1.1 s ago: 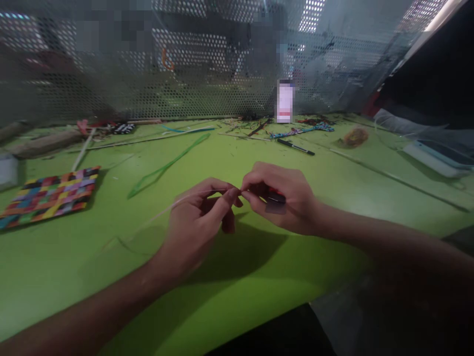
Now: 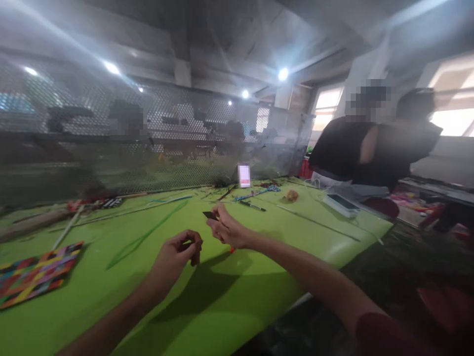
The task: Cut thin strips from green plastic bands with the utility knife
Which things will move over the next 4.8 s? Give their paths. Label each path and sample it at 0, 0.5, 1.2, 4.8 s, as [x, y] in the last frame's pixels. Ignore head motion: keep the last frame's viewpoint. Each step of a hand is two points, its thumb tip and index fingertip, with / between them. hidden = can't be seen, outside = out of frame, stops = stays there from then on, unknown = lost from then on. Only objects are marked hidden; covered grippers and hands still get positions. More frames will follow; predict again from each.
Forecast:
orange and black utility knife: [221, 228] [233, 186] [247, 192] [246, 191]
left hand: [204, 244]/[202, 247] [214, 188]/[213, 190] [228, 153]/[233, 166] unknown
right hand: [205, 221]/[213, 219] [223, 173]/[228, 182] [236, 162]/[242, 181] [234, 182]/[240, 197]

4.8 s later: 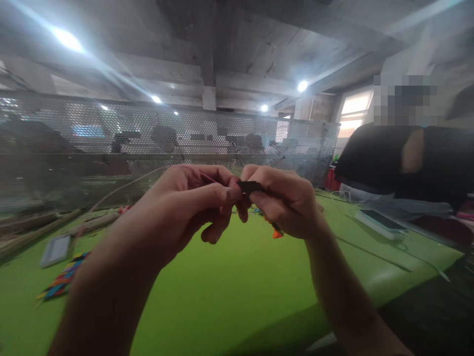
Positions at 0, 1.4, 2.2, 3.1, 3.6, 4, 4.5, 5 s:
orange and black utility knife: [261, 205] [261, 204] [261, 205] [261, 206] [257, 216] [254, 208] [261, 193] [276, 199]
thin pale plastic strip: hidden [167, 169] [165, 169] [164, 170] [156, 168] [179, 170] [181, 175] [197, 180]
right hand: [250, 196]/[256, 210] [249, 194]/[258, 209] [249, 194]/[258, 208] [247, 194]/[260, 209] [246, 205]/[249, 209] [248, 211]/[249, 211] [250, 200]/[252, 200] [251, 201]/[242, 198]

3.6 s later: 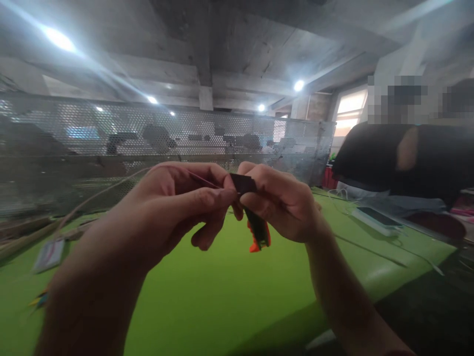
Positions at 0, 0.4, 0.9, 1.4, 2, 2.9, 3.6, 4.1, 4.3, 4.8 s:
orange and black utility knife: [254, 215] [250, 207] [257, 192] [273, 197] [276, 204] [270, 190] [259, 190] [257, 185] [263, 180] [277, 170]
thin pale plastic strip: [150, 168] [173, 170] [176, 176] [192, 180] [189, 176] [218, 171] [238, 203] [238, 197] [234, 188] [231, 170]
left hand: [237, 197]/[237, 203] [239, 200]/[244, 203] [238, 204]/[240, 210] [238, 206]/[234, 223] [240, 211]/[243, 220] [242, 193]/[234, 223] [239, 187]/[236, 213] [227, 186]/[232, 211] [221, 184]/[229, 204] [206, 173]/[211, 186]
right hand: [243, 204]/[246, 209] [245, 210]/[245, 210] [247, 199]/[248, 199] [248, 200]/[238, 197] [252, 206]/[240, 205] [251, 186]/[242, 188] [235, 193]/[234, 186] [234, 185]/[239, 187] [243, 174]/[246, 181] [262, 160]/[260, 161]

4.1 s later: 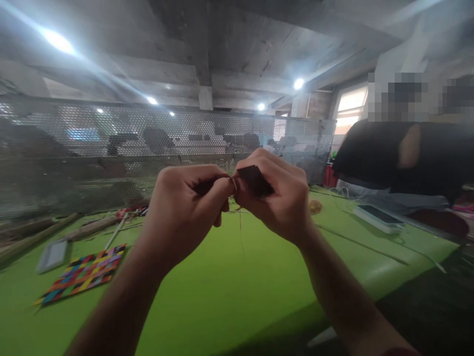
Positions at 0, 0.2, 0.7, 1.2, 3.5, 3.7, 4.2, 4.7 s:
orange and black utility knife: [256, 183] [262, 178] [277, 168] [279, 173] [316, 178] [292, 170] [254, 248] [255, 249]
thin pale plastic strip: [237, 196] [233, 186] [230, 169] [229, 167] [192, 185] [209, 182] [222, 232] [220, 252]
left hand: [225, 185]/[231, 210] [220, 183]/[228, 203] [205, 172]/[210, 185] [192, 170]/[188, 183] [169, 175]/[171, 181] [193, 181]/[195, 187] [215, 236]/[216, 244] [228, 237]/[231, 250]
right hand: [232, 183]/[237, 186] [242, 173]/[245, 180] [261, 159]/[260, 160] [269, 158]/[267, 160] [309, 176]/[311, 177] [289, 173]/[291, 175] [225, 226]/[221, 228] [227, 230]/[226, 231]

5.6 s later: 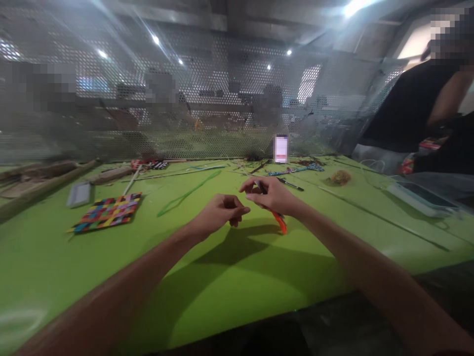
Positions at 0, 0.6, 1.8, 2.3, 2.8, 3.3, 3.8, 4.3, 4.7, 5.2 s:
orange and black utility knife: [275, 212] [275, 210] [275, 212] [275, 212] [273, 213] [263, 187] [252, 183] [257, 196] [261, 195] [263, 195]
thin pale plastic strip: [241, 203] [242, 209] [244, 203] [236, 203] [234, 203] [235, 199] [238, 191] [235, 195] stops
left hand: [253, 211]/[241, 216] [252, 214]/[241, 218] [249, 214]/[245, 212] [241, 206]/[239, 206] [239, 202]/[236, 203] [241, 198]/[237, 200] [242, 192]/[239, 193] [240, 195]/[241, 194] [240, 198]/[245, 192] [240, 201]/[241, 196]
right hand: [246, 196]/[242, 193] [248, 202]/[243, 198] [246, 202]/[242, 198] [246, 205]/[242, 198] [245, 203]/[244, 206] [247, 186]/[243, 187] [247, 190]/[238, 185] [244, 194]/[239, 195] [246, 192]/[239, 191] [248, 191]/[242, 190]

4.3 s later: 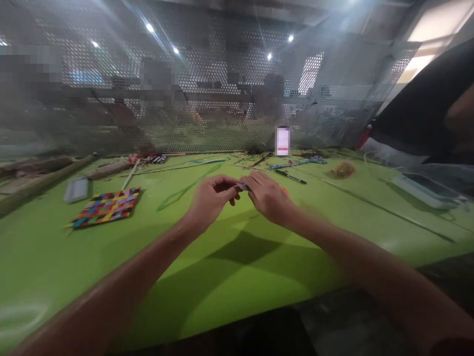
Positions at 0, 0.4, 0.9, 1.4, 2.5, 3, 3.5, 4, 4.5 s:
orange and black utility knife: [259, 189] [264, 188] [266, 188] [267, 188] [270, 187] [272, 184] [262, 183] [253, 193] [250, 195]
thin pale plastic strip: [237, 188] [237, 190] [236, 190] [236, 190] [239, 193] [246, 195] [241, 191] [242, 188] [243, 192]
left hand: [242, 188]/[243, 187] [242, 192]/[247, 185] [242, 194]/[244, 189] [242, 192]/[241, 189] [243, 196]/[245, 191] [248, 198]/[249, 195] [244, 193]/[244, 190] [242, 193]/[243, 193] [245, 196]/[244, 196]
right hand: [247, 187]/[241, 188] [248, 185]/[241, 185] [250, 184]/[244, 184] [251, 184]/[246, 184] [253, 182]/[251, 185] [258, 177]/[253, 180] [252, 183]/[247, 183] [245, 190]/[244, 191] [243, 194]/[245, 194]

